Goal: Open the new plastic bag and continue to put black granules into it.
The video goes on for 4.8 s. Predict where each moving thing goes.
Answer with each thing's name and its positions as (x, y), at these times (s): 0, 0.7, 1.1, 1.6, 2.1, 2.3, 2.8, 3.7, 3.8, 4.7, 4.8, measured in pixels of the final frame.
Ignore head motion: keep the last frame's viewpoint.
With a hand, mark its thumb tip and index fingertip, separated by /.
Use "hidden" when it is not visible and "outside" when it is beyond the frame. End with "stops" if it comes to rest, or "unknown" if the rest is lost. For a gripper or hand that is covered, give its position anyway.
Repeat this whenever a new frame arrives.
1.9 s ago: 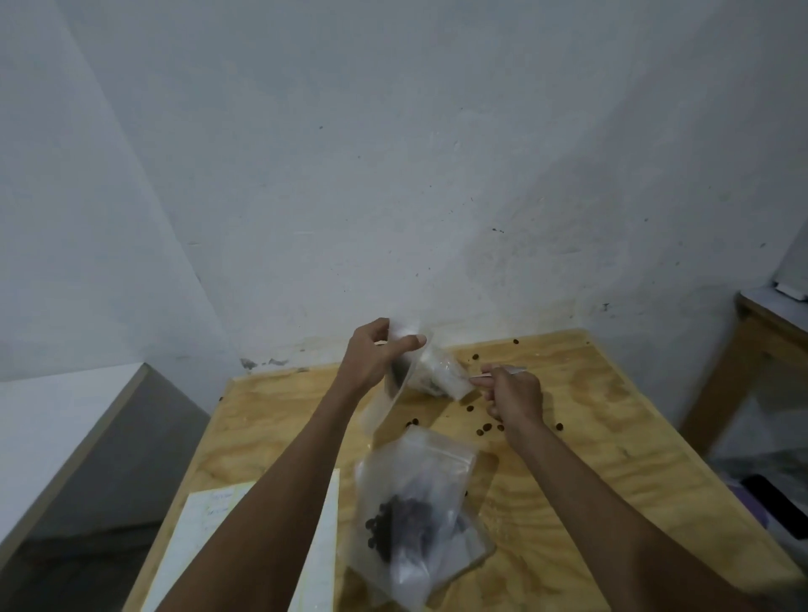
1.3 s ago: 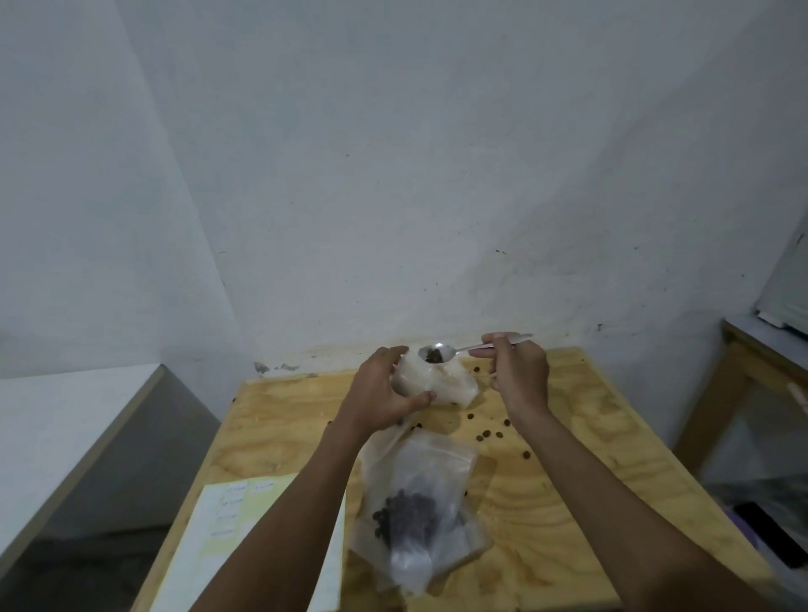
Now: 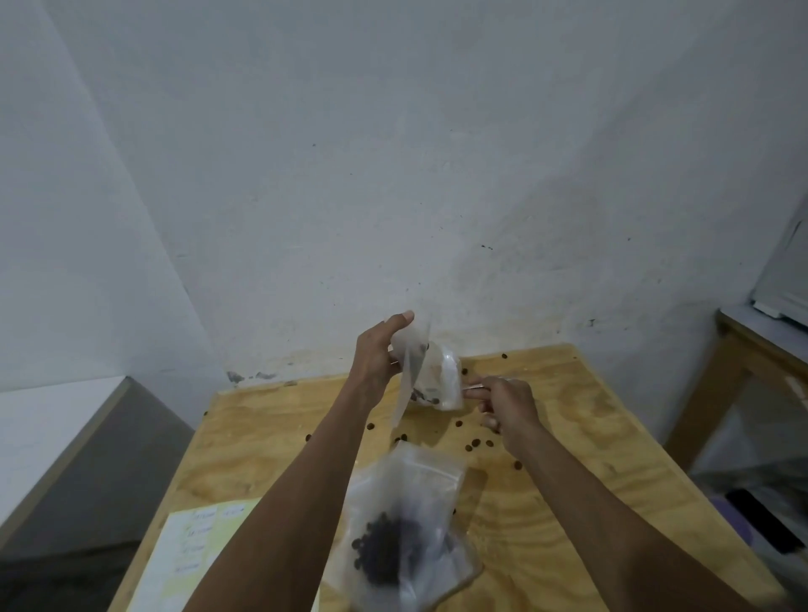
metal spoon: (470, 387) (459, 390) (467, 393) (466, 381) (465, 375) (458, 342) (446, 364) (453, 384) stops
clear zip bag of black granules: (407, 366) (385, 392) (376, 410) (371, 392) (373, 409) (374, 412) (365, 413) (388, 359) (386, 361) (375, 388) (367, 400)
open plastic bag with rolled rim: (438, 379) (424, 389) (429, 393) (421, 388) (417, 392) (416, 397) (416, 397) (422, 377) (420, 379) (430, 383) (426, 386)
left hand: (415, 318)/(416, 326) (406, 344)/(391, 356) (405, 370)/(383, 383) (392, 352)/(385, 357) (403, 375)/(392, 373) (407, 383)/(390, 359) (393, 369)/(371, 378) (406, 305)/(400, 318) (405, 311)/(396, 325) (407, 358)/(382, 366) (398, 369)/(380, 374)
right hand: (482, 386)/(470, 387) (467, 379)/(453, 382) (491, 396)/(482, 385) (489, 374)/(475, 373) (489, 377)/(478, 369) (486, 345)/(476, 341) (465, 353)/(451, 359) (458, 377)/(448, 373) (458, 376)/(447, 375) (470, 374)/(458, 373) (469, 377)/(457, 376)

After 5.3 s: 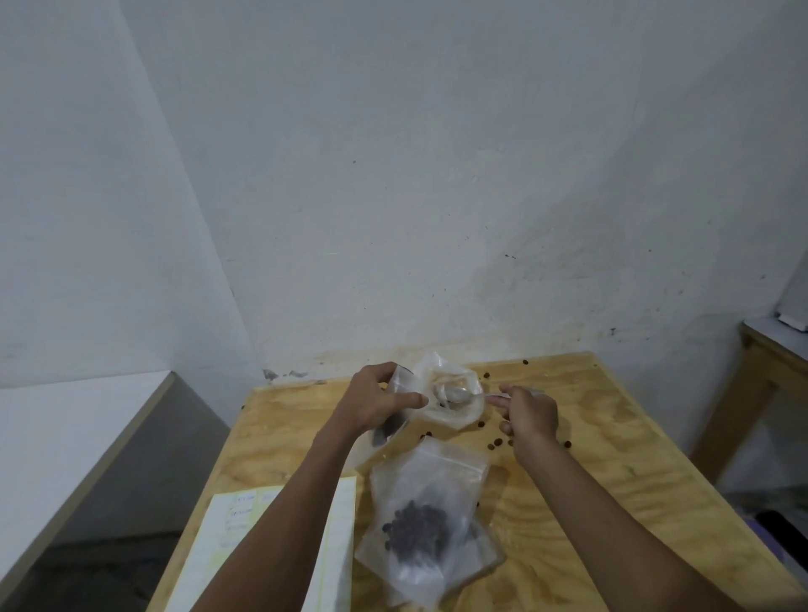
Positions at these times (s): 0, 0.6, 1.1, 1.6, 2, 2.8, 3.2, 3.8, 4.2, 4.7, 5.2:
metal spoon: (482, 396) (474, 378) (453, 399) (467, 385) (483, 377) (471, 391) (479, 399) (478, 401) (481, 384) (477, 345) (448, 364)
clear zip bag of black granules: (389, 420) (389, 400) (395, 399) (393, 395) (399, 392) (420, 382) (432, 360) (422, 368) (400, 390) (405, 411) (414, 404)
open plastic bag with rolled rim: (449, 392) (442, 386) (440, 387) (437, 391) (444, 385) (454, 385) (449, 385) (446, 387) (437, 394) (426, 366) (426, 366)
left hand: (425, 398)/(413, 388) (424, 368)/(395, 377) (427, 360)/(408, 364) (419, 363)/(403, 374) (428, 362)/(406, 368) (450, 358)/(434, 360) (461, 327)/(434, 341) (449, 335)/(422, 351) (423, 363)/(413, 357) (432, 389)/(406, 350) (443, 421)/(409, 367)
right hand: (514, 397)/(502, 389) (490, 374)/(478, 376) (467, 405)/(456, 396) (483, 379)/(472, 380) (489, 376)/(479, 372) (488, 386)/(476, 383) (491, 389)/(475, 392) (497, 403)/(484, 400) (506, 382)/(490, 380) (512, 338)/(493, 340) (465, 344)/(451, 354)

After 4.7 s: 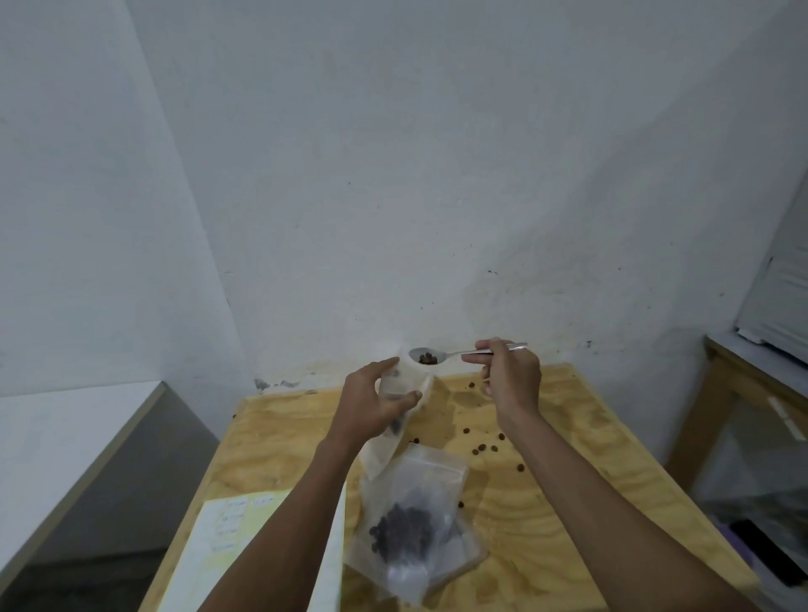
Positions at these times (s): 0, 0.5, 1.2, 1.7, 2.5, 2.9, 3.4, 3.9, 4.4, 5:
metal spoon: (462, 353) (435, 371) (437, 392) (451, 389) (457, 405) (456, 404) (461, 369) (414, 370) (479, 366) (470, 404)
clear zip bag of black granules: (394, 416) (402, 410) (373, 411) (384, 407) (412, 380) (389, 388) (372, 419) (376, 427) (373, 420) (386, 408)
open plastic bag with rolled rim: (415, 379) (415, 379) (415, 379) (428, 379) (439, 388) (429, 382) (413, 382) stops
left hand: (420, 395)/(395, 359) (430, 425)/(398, 375) (400, 379)/(391, 381) (414, 376)/(398, 375) (440, 355)/(416, 363) (414, 359)/(389, 368) (398, 394)/(379, 368) (409, 401)/(378, 364) (395, 382)/(364, 355) (410, 371)/(370, 340)
right hand: (494, 347)/(477, 349) (451, 352)/(438, 362) (444, 388)/(437, 385) (464, 386)/(455, 383) (472, 395)/(459, 398) (476, 406)/(464, 404) (487, 366)/(471, 366) (437, 347)/(423, 356) (501, 365)/(490, 361) (495, 400)/(485, 408)

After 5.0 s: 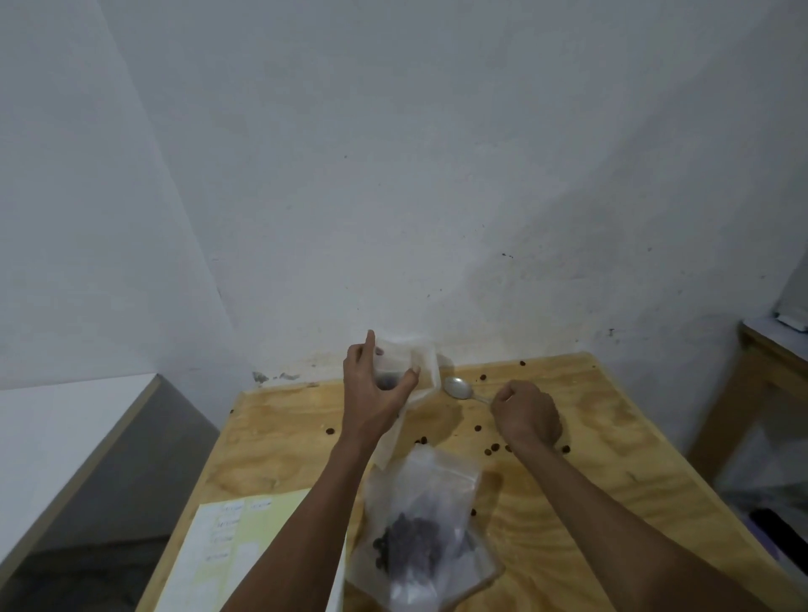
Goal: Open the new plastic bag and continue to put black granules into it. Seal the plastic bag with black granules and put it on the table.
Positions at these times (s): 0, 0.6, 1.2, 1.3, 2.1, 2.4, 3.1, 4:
metal spoon: (482, 399) hidden hidden hidden hidden hidden hidden (475, 460)
clear zip bag of black granules: (390, 406) (397, 388) (414, 459) (414, 475) (402, 513) (397, 518) (386, 534) (344, 528)
left hand: (416, 366)/(372, 331) (408, 313)/(368, 301) (386, 384)/(363, 332) (389, 398)/(356, 345) (352, 440)/(366, 418) (354, 446)/(375, 428) (325, 471)/(347, 450) (305, 457)/(316, 444)
right hand: (509, 395)/(499, 404) (404, 349)/(412, 327) (408, 385)/(418, 373) (404, 391)/(415, 384) (397, 424)/(398, 407) (395, 431)/(393, 414) (398, 446)/(374, 423) (367, 444)/(341, 426)

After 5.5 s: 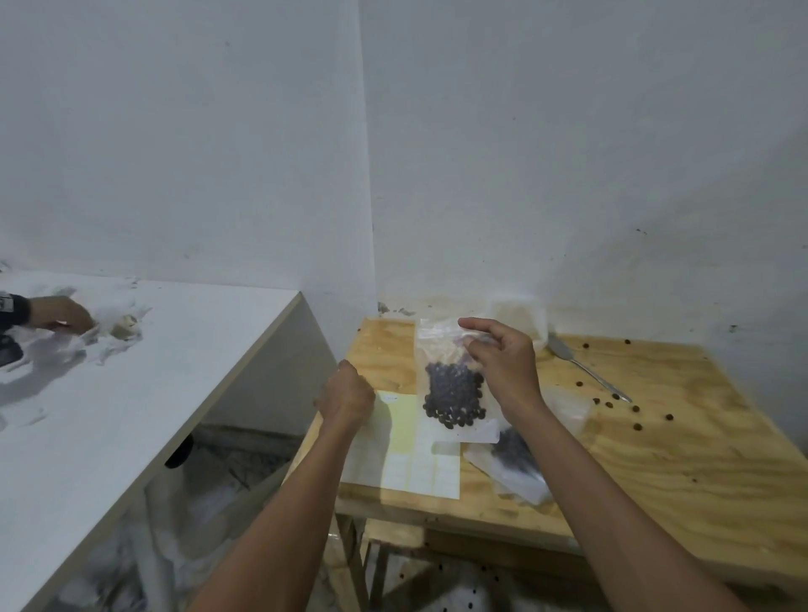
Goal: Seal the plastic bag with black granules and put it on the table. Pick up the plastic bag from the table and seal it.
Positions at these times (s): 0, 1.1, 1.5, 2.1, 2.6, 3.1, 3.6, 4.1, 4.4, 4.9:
clear zip bag of black granules: (454, 382) (489, 391) (501, 393) (478, 389) (404, 339) (380, 352) (375, 368) stops
clear zip bag of black granules: (530, 444) (530, 444) (530, 444) (530, 444) (530, 444) (530, 444) (530, 444) (526, 433) (528, 426) (506, 355)
small white sticker label: hidden hidden hidden hidden (407, 318) (384, 344) stops
left hand: (354, 389)/(352, 376) (465, 345)/(452, 320) (473, 346)/(452, 319) (459, 355)/(459, 340) (391, 336)/(391, 314) (363, 351)/(363, 346) (458, 366)/(451, 362) (530, 438)/(505, 422) (522, 430)/(513, 415) (485, 370)/(489, 355)
right hand: (470, 340)/(461, 321) (479, 337)/(481, 316) (484, 346)/(485, 314) (474, 351)/(470, 322) (417, 336)/(416, 316) (389, 355)/(389, 347) (475, 338)/(471, 337) (553, 437)/(553, 439) (565, 432)/(561, 420) (523, 360)/(525, 343)

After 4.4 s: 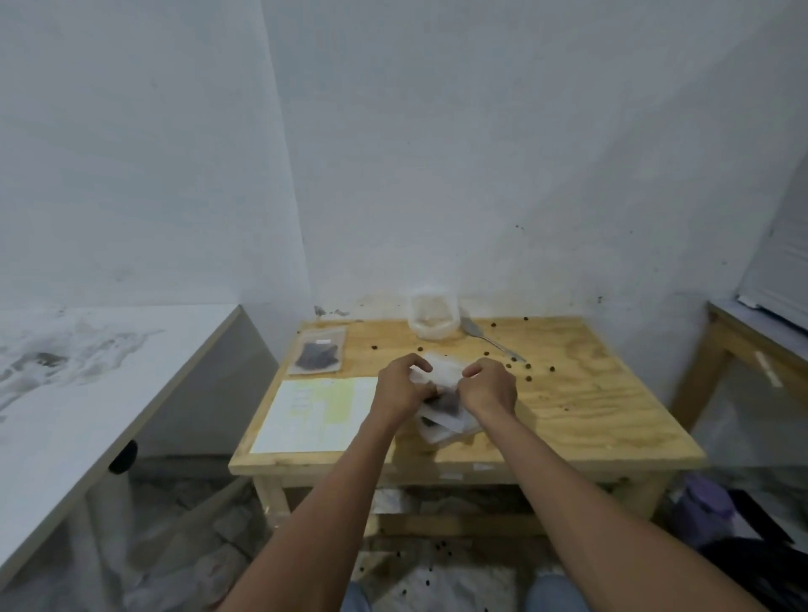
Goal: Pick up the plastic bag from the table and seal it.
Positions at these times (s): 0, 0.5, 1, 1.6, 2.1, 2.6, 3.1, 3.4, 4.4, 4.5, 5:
clear zip bag of black granules: (443, 387) (416, 328) (353, 327) (350, 341) (360, 344) (364, 337) (364, 342) (349, 342) (317, 347) stops
small white sticker label: hidden hidden hidden hidden hidden hidden (361, 336) (346, 338) (317, 341) stops
left hand: (434, 386)/(427, 376) (399, 340)/(399, 326) (282, 386)/(282, 366) (287, 386)/(290, 362) (319, 335)/(307, 321) (364, 332)/(351, 312) (358, 341)/(356, 328) (339, 343)/(340, 327) (308, 340)/(305, 339) (310, 339)/(305, 338) (376, 337)/(366, 342)
right hand: (468, 384)/(464, 375) (427, 328)/(427, 314) (374, 327)/(366, 310) (366, 343)/(359, 326) (376, 345)/(370, 332) (369, 334)/(372, 323) (368, 337)/(372, 320) (358, 341)/(355, 321) (330, 340)/(333, 336) (330, 339)/(333, 336) (394, 328)/(395, 326)

